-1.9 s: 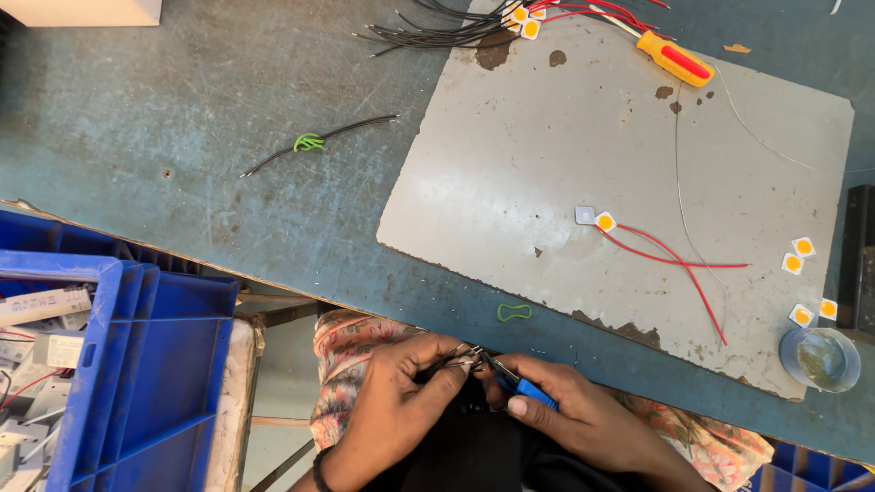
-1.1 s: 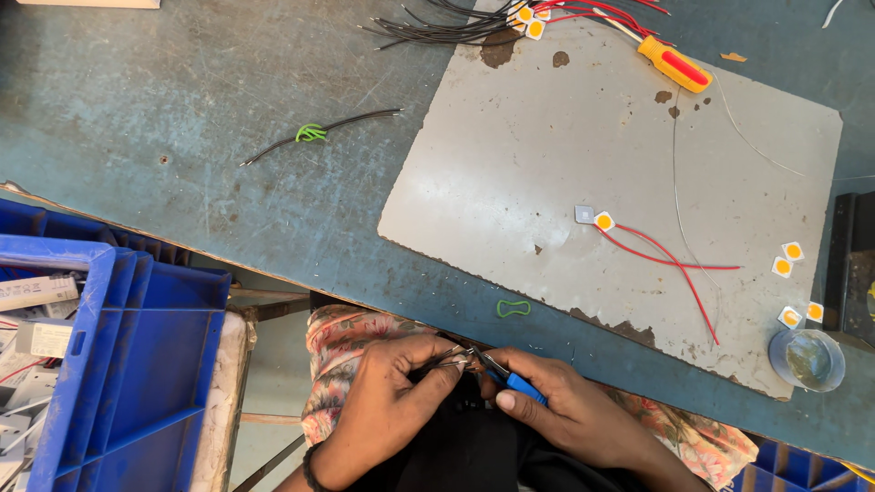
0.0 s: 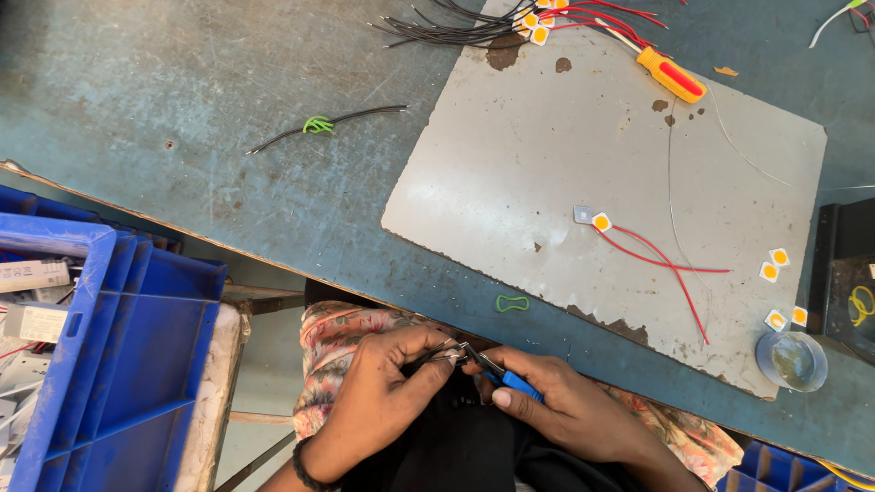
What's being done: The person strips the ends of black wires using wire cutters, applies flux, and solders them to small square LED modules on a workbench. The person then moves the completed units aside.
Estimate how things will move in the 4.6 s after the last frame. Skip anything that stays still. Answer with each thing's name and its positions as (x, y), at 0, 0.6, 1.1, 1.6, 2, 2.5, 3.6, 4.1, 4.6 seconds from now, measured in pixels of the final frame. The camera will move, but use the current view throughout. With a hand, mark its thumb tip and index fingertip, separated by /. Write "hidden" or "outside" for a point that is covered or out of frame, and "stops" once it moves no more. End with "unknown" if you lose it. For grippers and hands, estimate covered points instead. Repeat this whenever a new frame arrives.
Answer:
blue-handled wire cutters: (506, 376) (503, 382) (499, 365) (492, 355) (486, 353) (481, 346) (515, 332) (517, 333) (503, 333)
bunch of black wires: (420, 364) (420, 370) (419, 353) (415, 344) (409, 346) (405, 334) (437, 321) (423, 309) (431, 311)
left hand: (446, 363)/(456, 356) (446, 372)/(451, 364) (443, 351)/(449, 339) (441, 340)/(447, 331) (434, 343)/(441, 328) (426, 334)/(427, 306) (467, 305)/(472, 287) (468, 308)/(474, 285) (455, 310)/(459, 290)
right hand: (492, 394)/(469, 370) (491, 401)/(473, 384) (488, 383)/(465, 356) (475, 369)/(459, 348) (471, 369)/(456, 342) (468, 358)/(454, 345) (506, 340)/(478, 318) (506, 340)/(486, 328) (493, 338)/(477, 329)

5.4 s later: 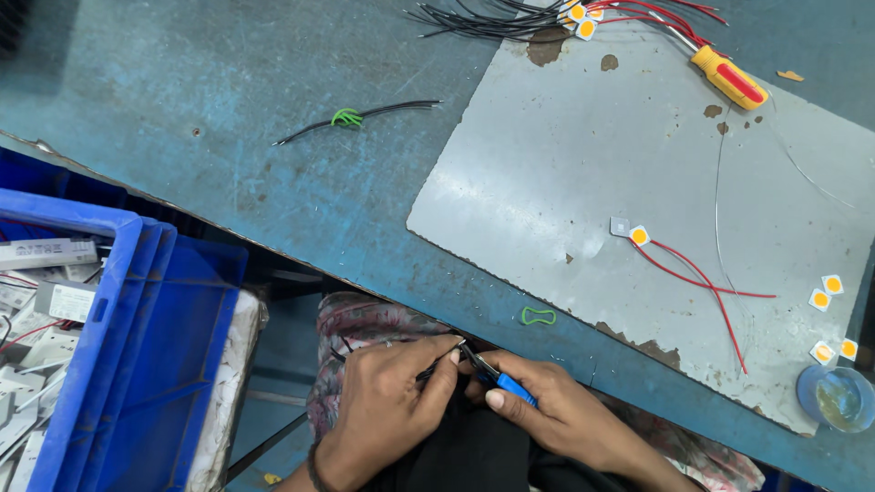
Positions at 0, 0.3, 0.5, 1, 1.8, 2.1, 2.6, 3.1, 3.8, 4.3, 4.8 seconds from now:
blue-handled wire cutters: (499, 377) (508, 376) (508, 378) (504, 377) (689, 144) (681, 135) (660, 93) stops
bunch of black wires: (421, 374) (420, 373) (420, 375) (418, 376) (378, 343) (404, 331) (564, 320) (589, 321) (578, 296) (508, 234) (498, 226)
left hand: (451, 357)/(455, 340) (460, 361)/(465, 335) (460, 361)/(464, 337) (455, 362)/(459, 341) (392, 340)/(403, 334) (409, 332)/(422, 339) (586, 324)/(585, 321) (605, 331)/(608, 318) (635, 312)/(636, 299) (600, 246)/(598, 251) unknown
right hand: (487, 397)/(466, 369) (496, 394)/(475, 363) (494, 394)/(477, 370) (487, 394)/(476, 377) (656, 156)/(679, 122) (649, 138)/(679, 91) (580, 331)/(562, 302) (613, 329)/(630, 289) (632, 294)/(646, 267) (577, 225)/(584, 215) unknown

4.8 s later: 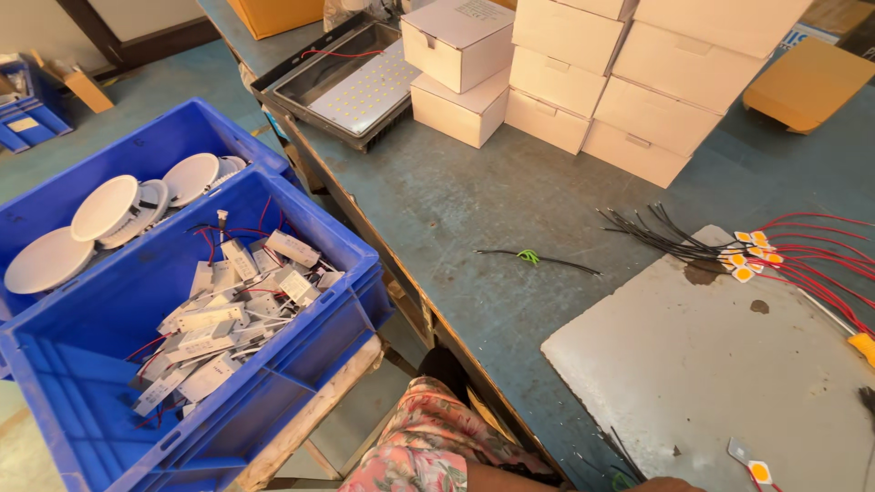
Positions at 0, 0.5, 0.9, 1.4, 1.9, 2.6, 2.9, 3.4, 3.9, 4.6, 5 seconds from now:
bunch of black wires: (617, 483) (608, 467) outside outside outside outside outside outside outside outside outside

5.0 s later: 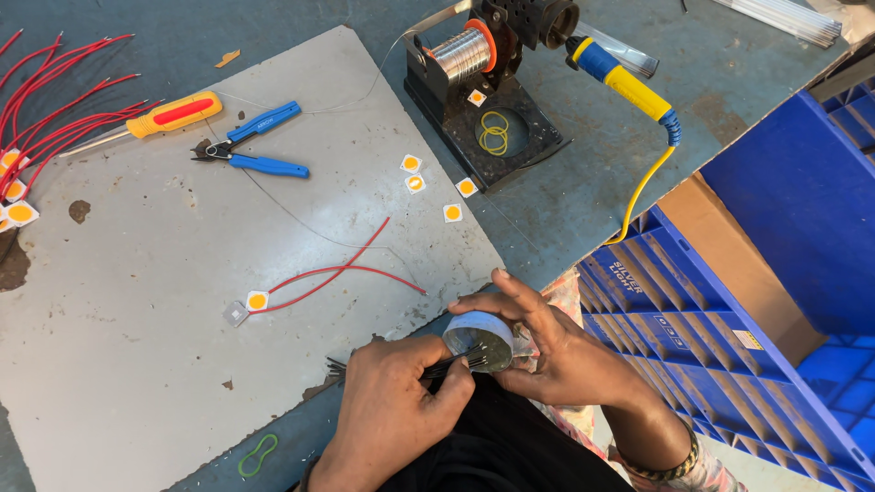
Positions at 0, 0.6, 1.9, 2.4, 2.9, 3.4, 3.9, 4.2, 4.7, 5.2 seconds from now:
small round flux cup: (479, 342) (471, 344) (467, 338) (477, 336) (479, 341) (477, 350) (473, 345) (468, 342) (467, 346) (463, 351)
left hand: (464, 367)/(456, 360) (459, 363)/(439, 368) (453, 364)/(432, 367) (461, 366)/(451, 356) (458, 373)/(446, 370) (463, 378)/(450, 368) (461, 375)/(452, 356) (445, 380)/(443, 360) (446, 385)/(442, 368) (450, 383)/(441, 378)
right hand: (494, 376)/(498, 267) (484, 377)/(486, 269) (482, 370)/(487, 264) (494, 368)/(503, 258) (495, 376)/(506, 264) (495, 382)/(498, 280) (487, 378)/(493, 271) (484, 378)/(486, 270) (480, 381)/(484, 277) (480, 386)/(476, 286)

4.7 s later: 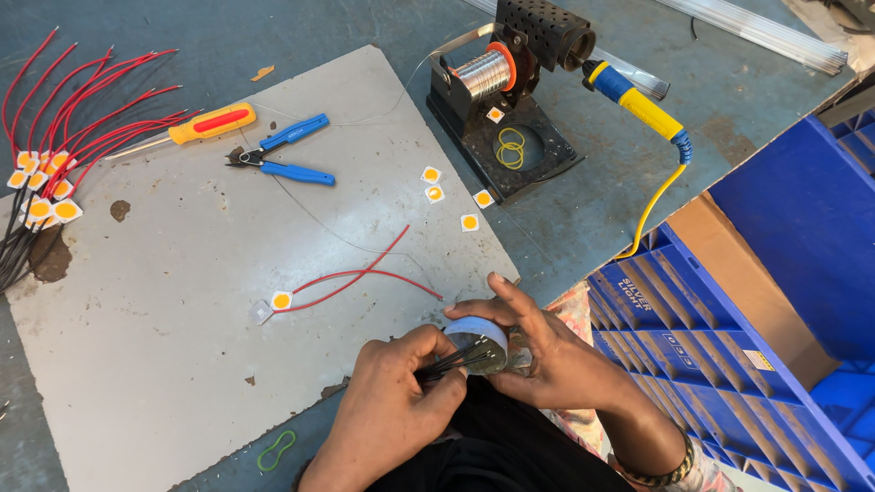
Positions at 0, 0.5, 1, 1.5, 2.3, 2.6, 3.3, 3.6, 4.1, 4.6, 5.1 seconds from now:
bunch of black wires: (439, 366) (438, 367) (446, 364) (449, 357) (181, 406) (149, 462) (134, 385) (107, 388) (93, 403) (169, 409) (202, 407)
small round flux cup: (476, 346) (472, 350) (483, 342) (495, 335) (540, 241) (533, 220) stops
yellow and blue soldering iron: (632, 98) (632, 98) (632, 98) (632, 98) (632, 98) (632, 98) (540, 279) (240, 316) (276, 308) (304, 293) (289, 309)
square LED module with red wire: (261, 312) (261, 312) (261, 312) (261, 312) (261, 312) (261, 312) (261, 312) (261, 312) (304, 311) (324, 338) (312, 356)
left hand: (457, 376)/(453, 361) (461, 374)/(452, 370) (466, 372)/(457, 368) (474, 357)/(459, 362) (203, 384)/(185, 395) (179, 422)/(165, 430) (183, 370)/(178, 356) (169, 376)/(164, 364) (150, 405)/(144, 388) (220, 420)/(220, 397) (262, 423)/(246, 393)
right hand: (488, 376)/(495, 274) (488, 381)/(487, 282) (504, 374)/(510, 272) (517, 369)/(532, 263) (513, 273)/(577, 187) (599, 183)/(623, 141) (505, 253)/(519, 217) (256, 345)/(225, 316) (287, 338)/(254, 314) (312, 334)/(295, 297) (303, 341)/(275, 317)

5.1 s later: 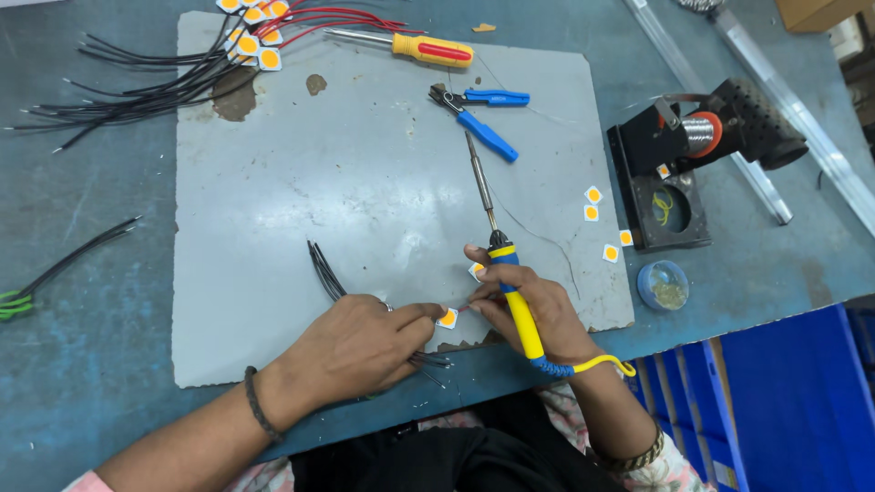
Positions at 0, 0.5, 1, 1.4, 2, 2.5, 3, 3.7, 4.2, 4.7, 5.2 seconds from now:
bunch of black wires: (364, 323) (370, 316) (374, 315) (374, 316) (378, 320) (364, 328) (300, 268) (392, 320) (394, 313) stops
yellow and blue soldering iron: (509, 273) (659, 302) (606, 340) (603, 338) (609, 338) (699, 297) (539, 264) (554, 310) (638, 329) (623, 355) (624, 362)
square LED module with red wire: (447, 317) (450, 315) (454, 311) (454, 312) (452, 314) (444, 314) (372, 205) (379, 195) stops
square LED module with red wire: (477, 272) (477, 272) (477, 272) (477, 272) (477, 272) (477, 272) (477, 272) (479, 320) (473, 316) stops
left hand: (414, 364)/(414, 330) (422, 353)/(423, 320) (423, 352)/(424, 323) (425, 348)/(425, 326) (428, 347)/(426, 329) (429, 350)/(402, 344) (373, 250)/(370, 234) (452, 352)/(452, 334) (448, 349)/(443, 329) stops
right hand: (480, 305)/(486, 274) (683, 321)/(656, 278) (586, 337)/(587, 325) (582, 327)/(583, 322) (592, 325)/(592, 321) (715, 346)/(720, 297) (511, 292)/(519, 266) (525, 334)/(541, 323) (651, 350)/(643, 310) (601, 343)/(604, 336) (598, 353)/(598, 344)

